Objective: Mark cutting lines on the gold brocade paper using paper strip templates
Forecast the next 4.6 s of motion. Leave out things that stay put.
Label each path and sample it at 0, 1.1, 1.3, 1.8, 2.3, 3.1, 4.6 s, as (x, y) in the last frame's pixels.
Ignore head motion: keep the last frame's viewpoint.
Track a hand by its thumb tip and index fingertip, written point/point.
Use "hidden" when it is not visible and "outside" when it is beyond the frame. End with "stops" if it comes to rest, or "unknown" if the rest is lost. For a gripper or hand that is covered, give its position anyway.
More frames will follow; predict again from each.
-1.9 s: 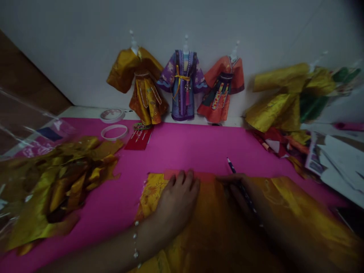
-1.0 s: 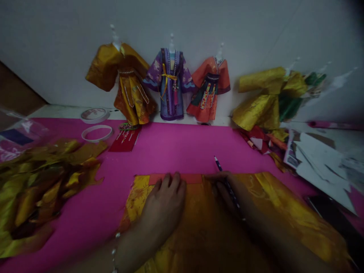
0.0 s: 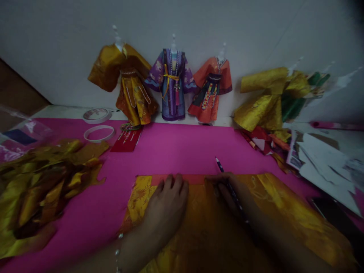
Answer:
dark patterned pencil: (232, 190) (233, 192) (235, 193) (247, 198) (258, 191) (256, 191) (254, 194)
red paper strip template: (179, 180) (181, 180) (180, 180) (181, 180) (174, 186) (173, 194) (162, 212)
left hand: (176, 196)/(183, 182) (179, 197)/(186, 184) (180, 198)/(187, 183) (181, 197)/(187, 184) (193, 217)/(202, 200) (204, 223)/(206, 205) (194, 217)/(201, 199)
right hand: (216, 181)/(211, 181) (219, 182)/(212, 184) (220, 183)/(212, 179) (221, 184)/(213, 172) (222, 182)/(225, 184) (219, 184)/(223, 188) (217, 186)/(221, 190)

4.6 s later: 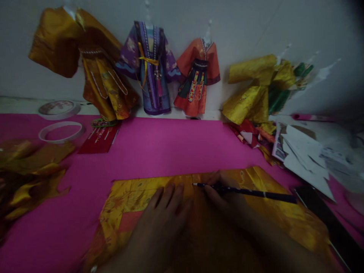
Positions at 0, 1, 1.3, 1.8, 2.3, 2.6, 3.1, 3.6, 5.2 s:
dark patterned pencil: (243, 192) (243, 192) (243, 191) (243, 191) (243, 190) (242, 190) (244, 189) (245, 175) (241, 149)
left hand: (181, 221)/(189, 200) (184, 220)/(189, 200) (186, 220)/(189, 200) (184, 220)/(188, 201) (185, 221)/(189, 200) (185, 220)/(189, 199) (186, 222)/(190, 200) (198, 239)/(195, 225) (198, 252)/(204, 232)
right hand: (205, 186)/(210, 190) (205, 186)/(210, 190) (206, 186)/(210, 191) (207, 186)/(211, 190) (207, 185)/(210, 189) (206, 185)/(210, 189) (207, 184)/(211, 189) (215, 172)/(219, 177) (220, 146)/(216, 141)

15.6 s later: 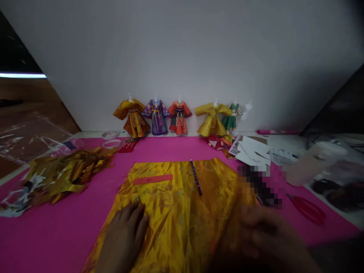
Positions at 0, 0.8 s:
dark patterned pencil: (196, 177) (194, 170)

